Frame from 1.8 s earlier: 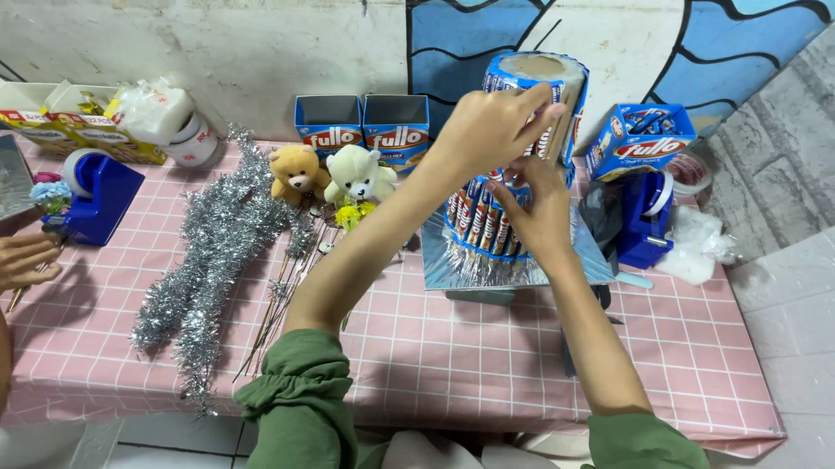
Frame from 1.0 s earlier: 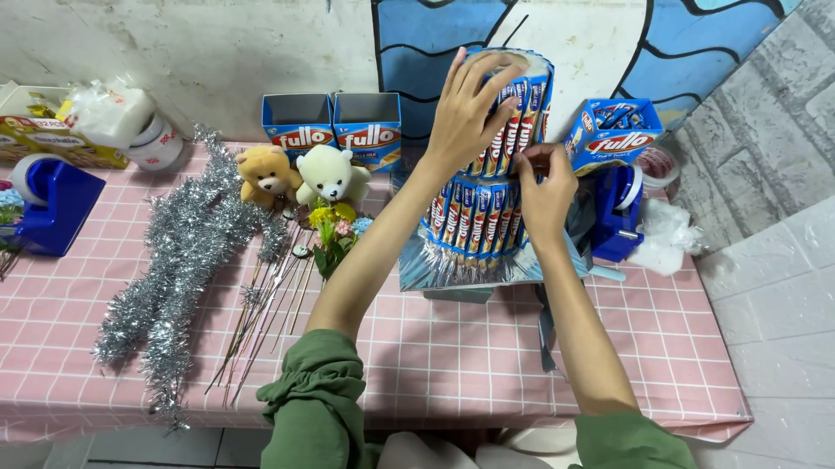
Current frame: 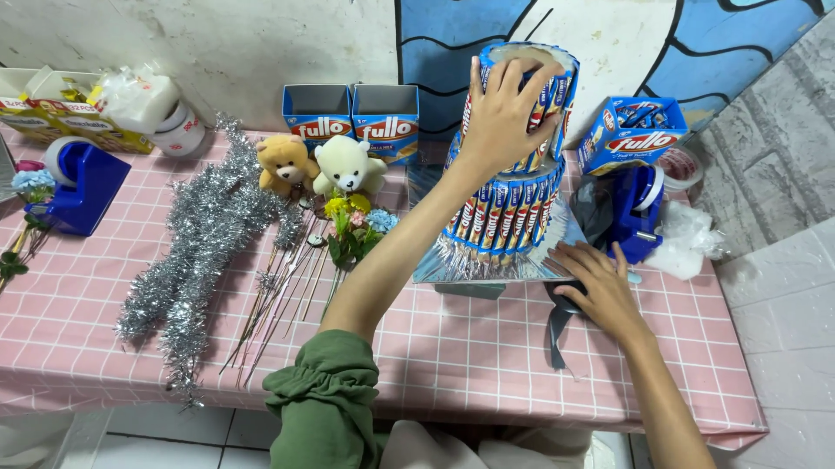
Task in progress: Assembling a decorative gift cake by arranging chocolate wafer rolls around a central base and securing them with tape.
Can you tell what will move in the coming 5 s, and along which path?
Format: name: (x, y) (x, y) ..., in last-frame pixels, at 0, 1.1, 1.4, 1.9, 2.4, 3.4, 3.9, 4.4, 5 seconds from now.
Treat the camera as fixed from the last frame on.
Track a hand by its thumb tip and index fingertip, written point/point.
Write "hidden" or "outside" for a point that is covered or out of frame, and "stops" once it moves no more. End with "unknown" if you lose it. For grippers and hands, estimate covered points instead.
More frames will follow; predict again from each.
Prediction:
left hand: (558, 107)/(560, 71) (558, 104)/(563, 62) (547, 112)/(552, 72) (545, 109)/(549, 70) (546, 109)/(546, 69) stops
right hand: (556, 289)/(552, 254) (549, 285)/(532, 266) (524, 293)/(524, 264) (544, 282)/(536, 264) (680, 259)/(660, 269) (658, 220)/(657, 223) (644, 238)/(644, 249) (652, 258)/(651, 267) (600, 136)/(605, 115)

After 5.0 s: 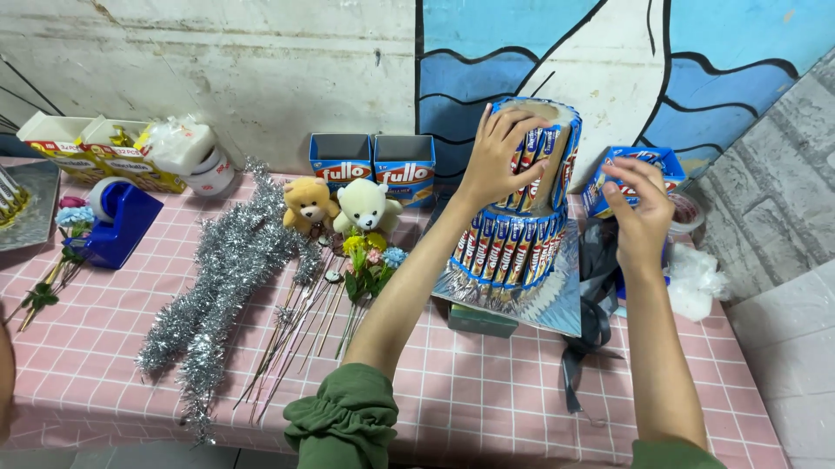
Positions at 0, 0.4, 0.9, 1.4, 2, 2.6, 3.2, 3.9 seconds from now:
right hand: (605, 181)/(609, 163) (563, 117)/(560, 116) (556, 120)/(552, 119) (552, 119)/(553, 112) (554, 120)/(564, 94) (556, 121)/(556, 121) (580, 222)/(613, 176) (678, 282)/(675, 274)

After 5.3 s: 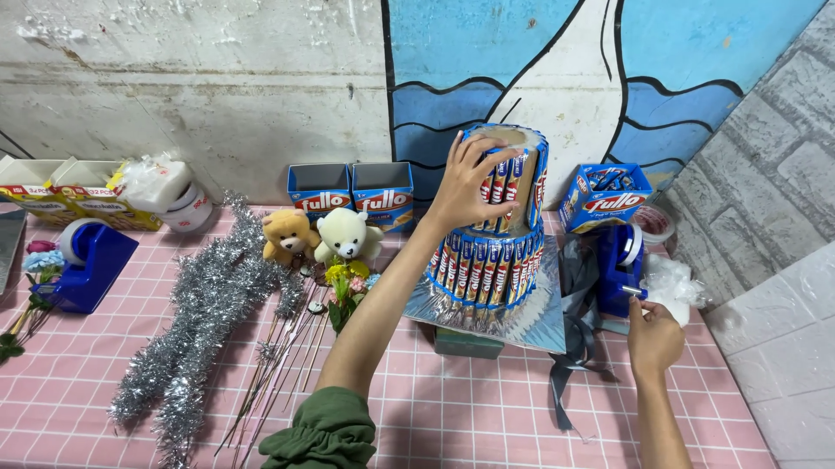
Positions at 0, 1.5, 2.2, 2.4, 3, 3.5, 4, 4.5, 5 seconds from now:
left hand: (522, 203)/(518, 153) (521, 207)/(518, 152) (517, 206)/(517, 152) (518, 206)/(518, 152) (520, 206)/(520, 152) (508, 199)/(522, 150) (362, 163)/(344, 161) (367, 212)/(346, 194) (349, 214)/(340, 205)
right hand: (637, 297)/(640, 306) (515, 238)/(528, 191) (513, 223)/(526, 200) (513, 228)/(523, 217) (513, 247)/(511, 236) (501, 244)/(509, 237) (505, 234)/(516, 239) (517, 230)/(521, 244) (518, 231)/(521, 245)

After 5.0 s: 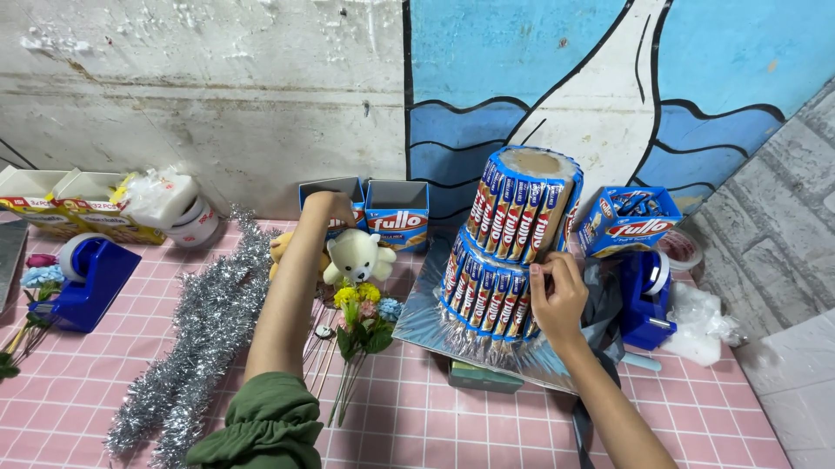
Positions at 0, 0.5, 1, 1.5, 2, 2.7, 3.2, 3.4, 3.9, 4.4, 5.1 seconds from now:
blue wrapped wafer roll: hidden (348, 196) (340, 169) (487, 237) (537, 301) (583, 235) (549, 222) (547, 224) (544, 224) stops
left hand: (355, 231)/(346, 220) (338, 215)/(359, 191) (323, 171)/(343, 155) (442, 229)/(475, 216) (531, 279)/(571, 259) (546, 208)/(556, 181) (542, 230)/(539, 178) (542, 225)/(544, 183) (550, 239)/(550, 186) (546, 244)/(548, 186) (540, 248)/(550, 187)
right hand: (535, 261)/(538, 275) (537, 260)/(539, 277) (536, 263)/(541, 277) (563, 266)/(552, 267) (535, 293)/(543, 283) (562, 254)/(575, 248) (533, 251)/(543, 238) (535, 256)/(544, 239) (533, 255)/(540, 244) (590, 292)/(599, 266) (653, 311)/(656, 316)

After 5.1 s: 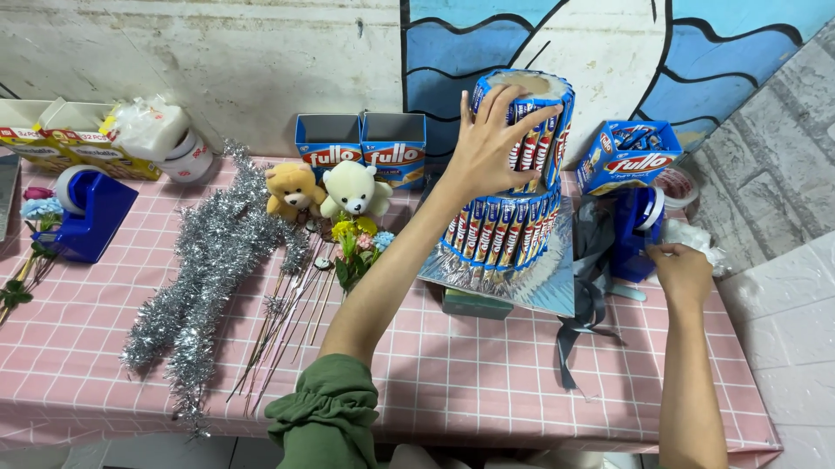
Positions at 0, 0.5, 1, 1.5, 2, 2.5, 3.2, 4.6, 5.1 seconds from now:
left hand: (541, 177)/(554, 107) (539, 175)/(555, 109) (538, 176)/(555, 109) (537, 173)/(551, 104) (543, 164)/(547, 108) (538, 164)/(535, 111) (535, 156)/(535, 101) (356, 151)/(350, 140) (350, 157)/(345, 141)
right hand: (649, 246)/(651, 251) (650, 254)/(651, 263) (632, 276)/(630, 277) (577, 100)/(573, 104) (559, 97)/(555, 98) (547, 90)/(560, 60) (546, 86)/(545, 76) (550, 97)/(549, 86) (556, 98)/(554, 88)

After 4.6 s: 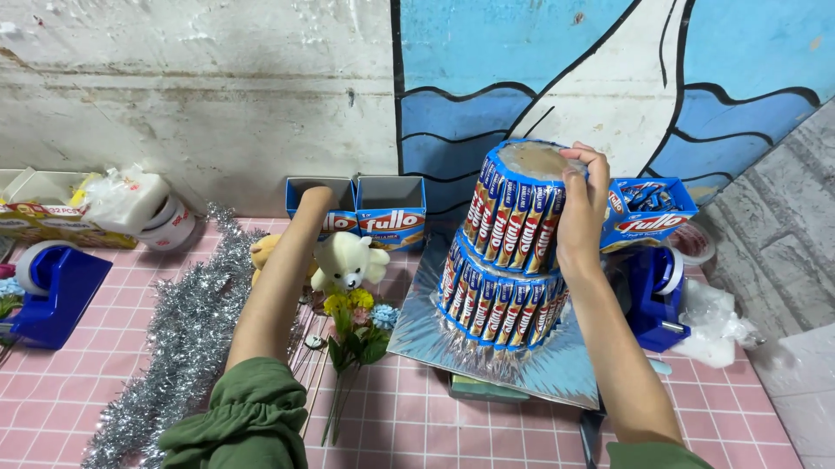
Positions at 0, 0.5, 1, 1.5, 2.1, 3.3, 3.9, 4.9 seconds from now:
tiered wafer roll cake on silver board: (511, 263) (511, 263) (511, 263) (511, 263) (511, 263) (529, 280) (517, 261) (526, 284)
blue wrapped wafer roll: hidden hidden hidden hidden hidden (615, 335) (600, 335) (625, 387)
left hand: (350, 210)/(343, 196) (343, 217)/(338, 198) (331, 213)/(329, 193) (325, 199)/(321, 193) (338, 204)/(343, 201) (604, 198)/(587, 168) (568, 190)/(554, 171) (561, 253)/(542, 184)
right hand: (566, 171)/(563, 159) (572, 172)/(568, 160) (571, 172)/(567, 162) (572, 173)/(568, 164) (574, 174)/(572, 166) (614, 359)/(617, 360) (576, 350)/(584, 358) (614, 387)/(615, 386)

